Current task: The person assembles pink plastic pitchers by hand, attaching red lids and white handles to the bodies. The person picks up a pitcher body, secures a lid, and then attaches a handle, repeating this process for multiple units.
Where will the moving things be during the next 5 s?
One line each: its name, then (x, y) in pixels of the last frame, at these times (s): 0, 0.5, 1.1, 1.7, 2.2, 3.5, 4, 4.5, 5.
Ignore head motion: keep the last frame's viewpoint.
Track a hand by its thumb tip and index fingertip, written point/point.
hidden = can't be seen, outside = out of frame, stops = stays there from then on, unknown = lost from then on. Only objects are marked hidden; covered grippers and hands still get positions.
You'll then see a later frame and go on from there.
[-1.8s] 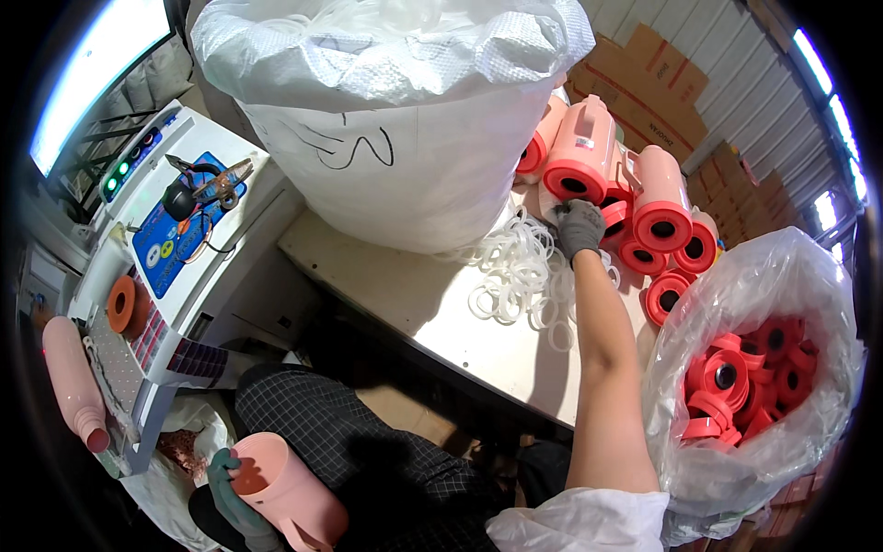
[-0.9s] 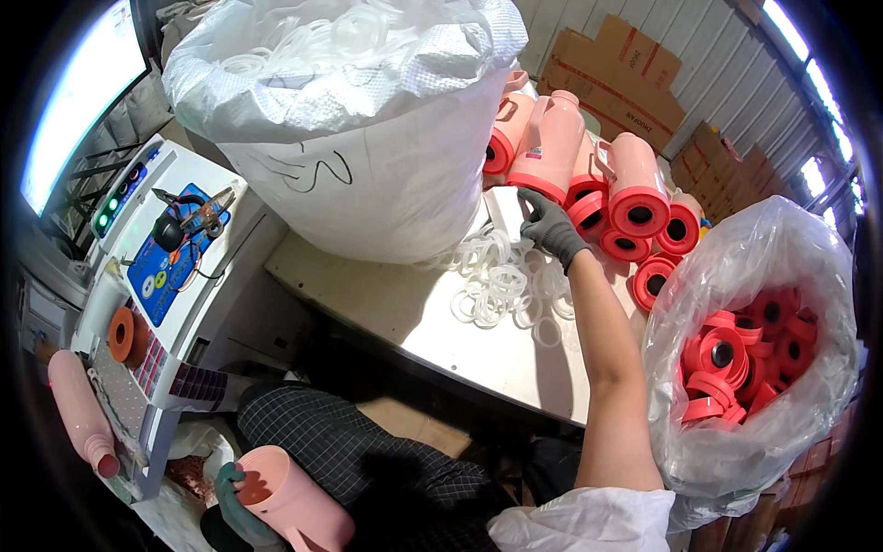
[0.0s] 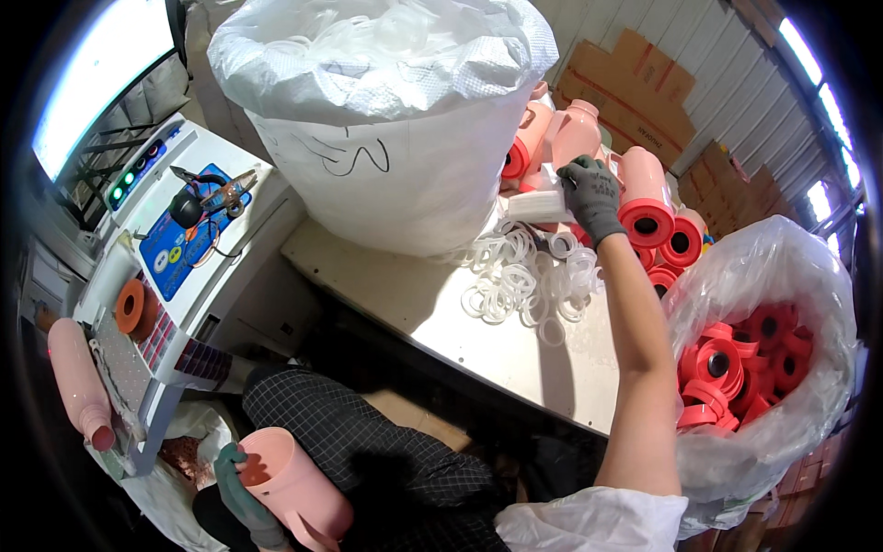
pink plastic pitcher body: (294, 489) (299, 486) (295, 492) (311, 510) (309, 503) (296, 487) (297, 508) (282, 507) (294, 507)
white tissue: (549, 185) (561, 171) (287, 445) (277, 474) (287, 477) (174, 358) (258, 495) (222, 408) (265, 486)
left hand: (236, 473)/(241, 459) (232, 468)/(246, 463) (250, 470)/(247, 457) (255, 458)/(259, 460) (269, 466)/(256, 458) (258, 463)/(252, 460) (253, 467)/(246, 459) (221, 489)/(232, 497) (247, 476)/(248, 480)
right hand: (564, 177)/(561, 172) (589, 151)/(586, 141) (302, 441)/(287, 432) (278, 475)/(285, 464) (284, 481)/(273, 465) (170, 330)/(167, 306) (262, 493)/(247, 486) (210, 381)/(202, 370) (274, 496)/(273, 489)

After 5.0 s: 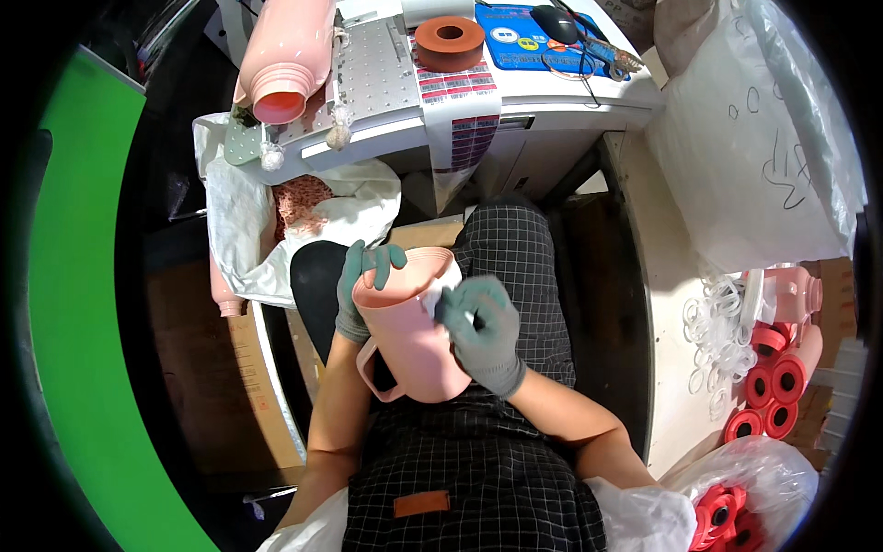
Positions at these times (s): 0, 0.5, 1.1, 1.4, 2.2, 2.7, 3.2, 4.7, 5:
pink plastic pitcher body: (413, 328) (437, 328) (434, 319) (433, 317) (476, 327) (434, 335) (421, 362) (462, 363) (455, 322)
white tissue: (439, 295) (459, 285) (443, 32) (452, 29) stops
left hand: (396, 266)/(392, 269) (407, 258)/(410, 270) (377, 244)/(384, 269) (385, 247)/(398, 255) (503, 375)/(486, 318) (524, 383)/(553, 310) (461, 386)/(436, 325) (471, 339)/(461, 318) (467, 341)/(455, 324)
right hand: (442, 313)/(451, 306) (471, 276)/(472, 267) (448, 46)/(451, 42) (456, 37)/(472, 3) (514, 305)/(504, 304) (533, 381)/(533, 367) (559, 303)/(571, 267) (460, 346)/(455, 306) (446, 360)/(464, 327)

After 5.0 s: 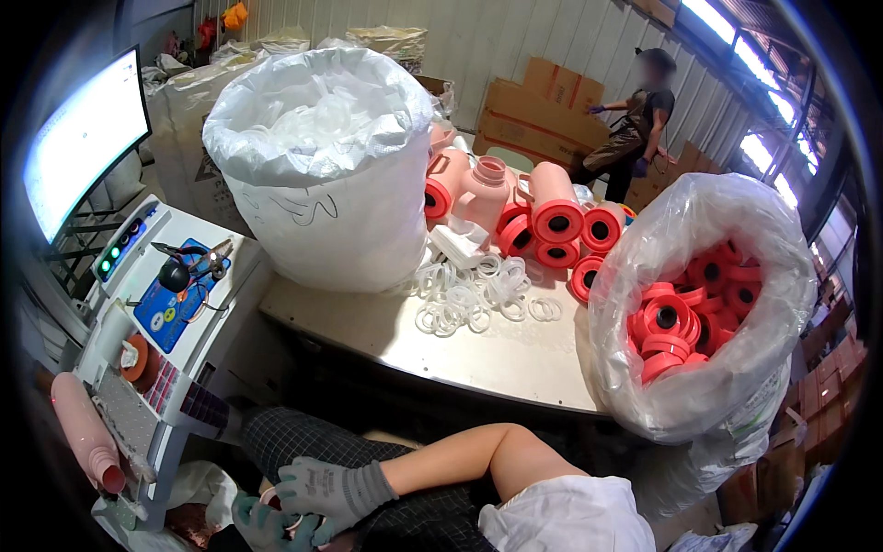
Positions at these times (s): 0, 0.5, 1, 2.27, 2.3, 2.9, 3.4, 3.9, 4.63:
pink plastic pitcher body: (287, 517) (292, 548) (278, 544) (298, 546) outside (299, 526) (294, 524) (298, 527) (302, 526)
left hand: (303, 519)/(284, 519) (258, 528)/(245, 513) (269, 526)/(250, 523) (292, 505)/(258, 480) (297, 498)/(263, 475) (334, 487)/(304, 463) (332, 490)/(301, 465) (337, 499)/(304, 475) (338, 500)/(304, 476)
right hand: (315, 538)/(299, 514) (281, 547)/(273, 531) outside/(285, 537) (317, 529)/(288, 511) (315, 525)/(287, 505) (300, 527)/(277, 500) (295, 525)/(274, 496) stops

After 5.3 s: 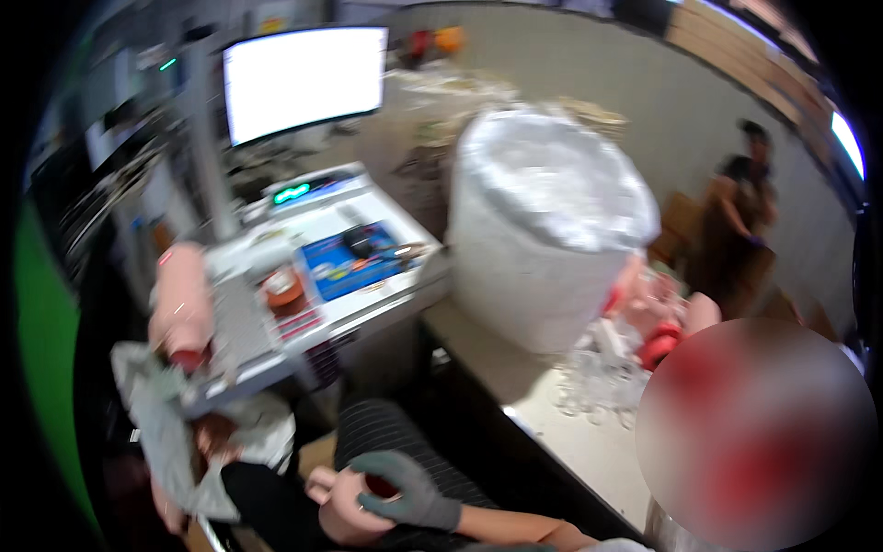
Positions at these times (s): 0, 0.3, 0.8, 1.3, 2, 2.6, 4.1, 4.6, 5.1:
pink plastic pitcher body: (353, 508) (369, 509) (459, 421) (460, 409) (439, 408) (424, 425) (418, 411) stops
left hand: (406, 504)/(389, 468) (398, 527)/(361, 498) (304, 417)/(293, 409) (341, 436)/(321, 419) (330, 447)/(327, 441) (357, 419)/(365, 415) (264, 441)/(249, 414) (290, 457)/(274, 431) (277, 452)/(256, 420)
right hand: (367, 495)/(362, 461) (436, 514)/(426, 472) (515, 457)/(516, 428) (488, 473)/(520, 418) (451, 478)/(492, 424) (452, 492)/(483, 437) (441, 484)/(469, 425) unknown

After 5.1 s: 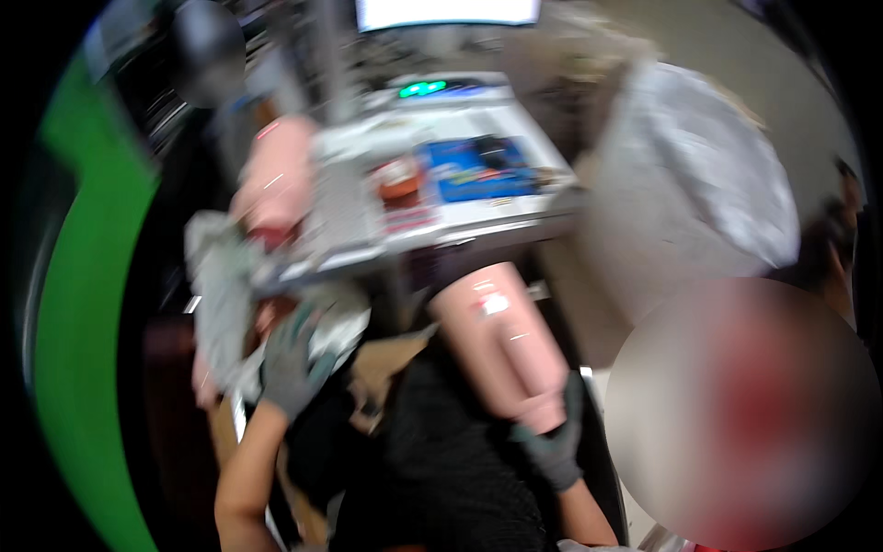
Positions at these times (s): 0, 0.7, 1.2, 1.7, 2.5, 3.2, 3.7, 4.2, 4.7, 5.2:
pink plastic pitcher body: (502, 342) (451, 222) (260, 175) stops
pink plastic pitcher body: (275, 179) (254, 184) (330, 454) (325, 446) (370, 444) (430, 377) (437, 390) (426, 403) (425, 402) (438, 407)
red round lid: hidden hidden hidden hidden hidden (732, 525) (592, 367) (510, 381) (520, 380) (539, 385)
left hand: (329, 353)/(315, 315) (273, 256)/(274, 240) (356, 444)/(341, 433) (351, 435)/(338, 418) (320, 417)/(321, 375) (340, 362)/(343, 339) (358, 390)/(356, 376) (370, 399)/(376, 398) (339, 393)/(342, 393) (333, 396)/(338, 392)
right hand: (514, 427)/(567, 374) (497, 311)/(552, 239) (287, 230)/(248, 193) (279, 243)/(247, 209) (566, 414)/(576, 406) (744, 525)/(737, 532) (620, 376)/(625, 360) (504, 423)/(513, 378) (530, 417)/(530, 372) (555, 412)/(546, 371)

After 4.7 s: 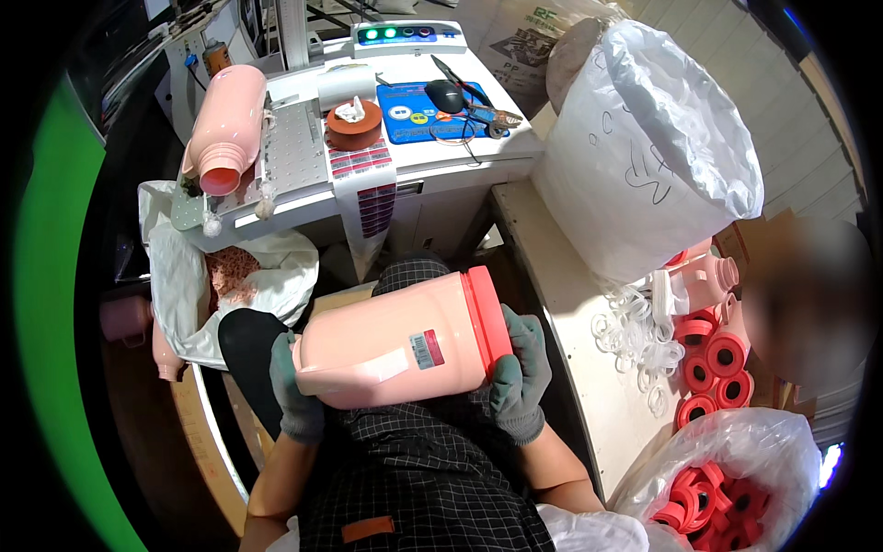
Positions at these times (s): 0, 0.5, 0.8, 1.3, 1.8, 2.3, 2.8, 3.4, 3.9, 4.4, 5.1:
pink plastic pitcher body: (390, 344) (404, 346) (410, 348) (398, 340) (407, 371) (445, 340) (743, 344) (762, 394) stops
red round lid: (486, 322) (504, 327) (505, 334) (491, 331) (502, 385) (528, 335) (656, 384) (729, 410) stops
red round lid: (693, 331) (693, 331) (693, 331) (693, 331) (693, 331) (693, 331) (693, 331) (693, 331) (700, 323) (727, 525) hidden
left hand: (301, 344)/(304, 344) (295, 345)/(300, 341) (296, 350)/(299, 336) (311, 332)/(305, 323) (325, 332)/(329, 331) (324, 319)/(328, 298) (407, 369)/(383, 302) (342, 335)/(339, 305) (375, 328)/(369, 302) (400, 332)/(403, 317) (360, 335)/(372, 323)
right hand: (500, 357)/(498, 311) (525, 351)/(513, 312) (532, 354)/(518, 318) (632, 329)/(586, 284) (573, 295)/(552, 264) (521, 359)/(528, 324) (722, 394)/(722, 366) (701, 358)/(703, 358) (693, 312)/(697, 306) (734, 459)/(751, 459) (667, 406)/(681, 410)

